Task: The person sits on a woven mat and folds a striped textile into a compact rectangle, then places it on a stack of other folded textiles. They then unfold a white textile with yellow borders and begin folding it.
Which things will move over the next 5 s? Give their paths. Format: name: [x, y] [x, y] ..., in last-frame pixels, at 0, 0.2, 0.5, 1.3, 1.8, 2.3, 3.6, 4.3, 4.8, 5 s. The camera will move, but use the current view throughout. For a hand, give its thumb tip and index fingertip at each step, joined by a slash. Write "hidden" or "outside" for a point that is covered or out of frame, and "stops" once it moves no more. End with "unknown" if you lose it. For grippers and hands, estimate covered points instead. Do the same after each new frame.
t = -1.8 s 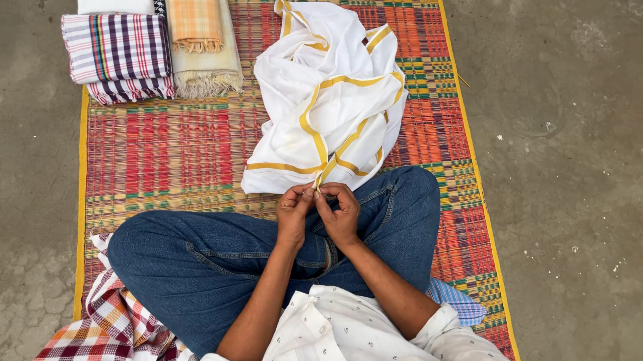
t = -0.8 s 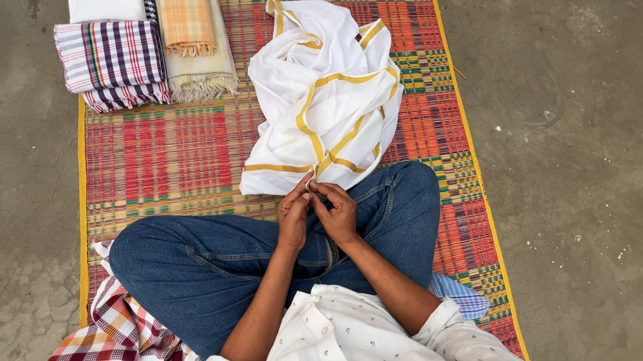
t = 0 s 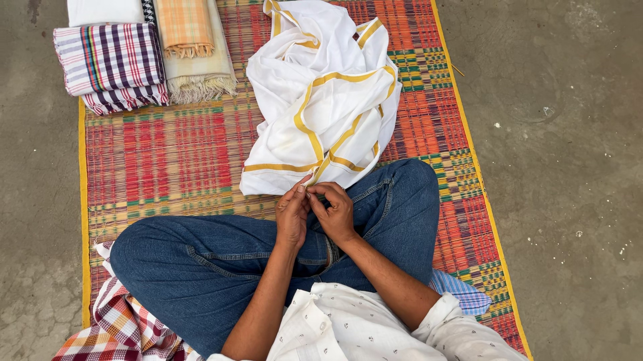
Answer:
white cloth with yellow borders: [325, 103] [324, 102] [325, 103] [312, 107] [306, 114] [297, 97] [302, 123] [295, 114] [299, 105] [296, 104]
left hand: [301, 185]/[310, 175] [307, 189]/[311, 176] [292, 183]/[301, 178] [259, 221]/[265, 218] [171, 184]/[180, 181] [155, 116]/[167, 115] [94, 108]/[113, 115] [136, 88]/[152, 93] [163, 127]/[173, 131] [155, 119]/[164, 120]
right hand: [310, 195]/[311, 189] [311, 194]/[311, 188] [315, 188]/[315, 180] [303, 158]/[295, 152] [285, 160]/[287, 162] [281, 130]/[287, 123] [299, 150]/[306, 138] [326, 116]/[326, 110] [315, 151]/[317, 147] [313, 163]/[311, 151]

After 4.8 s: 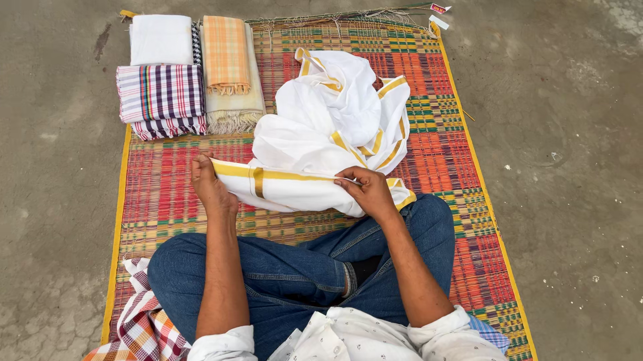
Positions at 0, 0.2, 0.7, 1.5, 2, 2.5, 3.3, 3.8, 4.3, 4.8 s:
left hand: [201, 155]/[209, 159] [196, 148]/[204, 149] [189, 149]/[197, 152] [187, 149]/[195, 152] [189, 149]/[197, 152] [185, 149]/[193, 152] [170, 157]/[180, 159] [181, 161]/[190, 163] [167, 175]/[178, 179] [140, 195]/[149, 195]
right hand: [337, 182]/[339, 178] [334, 194]/[333, 182] [331, 203]/[326, 187] [332, 206]/[324, 196] [330, 204]/[325, 193] [331, 214]/[342, 205] [361, 206]/[365, 204] [360, 216]/[360, 207] [356, 223]/[355, 212] [347, 198]/[347, 185]

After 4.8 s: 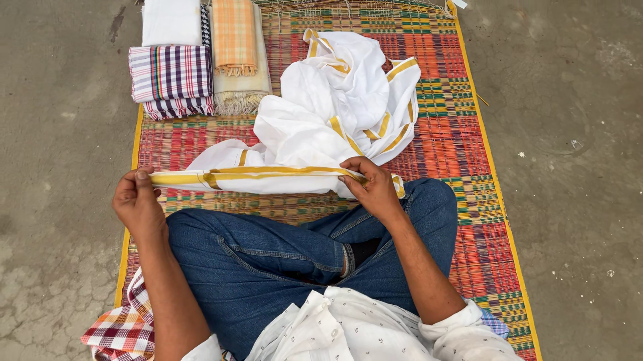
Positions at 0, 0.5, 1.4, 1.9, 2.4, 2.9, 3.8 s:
white cloth with yellow borders: [323, 124] [322, 122] [330, 115] [334, 115] [321, 116] [305, 136] [288, 147]
left hand: [141, 171]/[150, 171] [140, 159]/[151, 163] [321, 166]/[321, 161] [274, 143]/[270, 141] [241, 139]/[240, 137] [149, 144]/[143, 152] [62, 192]/[71, 194]
right hand: [341, 178]/[343, 165] [332, 168]/[333, 164] [326, 162]/[327, 158] [414, 150]/[410, 139] [358, 169]/[369, 141] [314, 159]/[316, 151] [365, 84]/[369, 80]

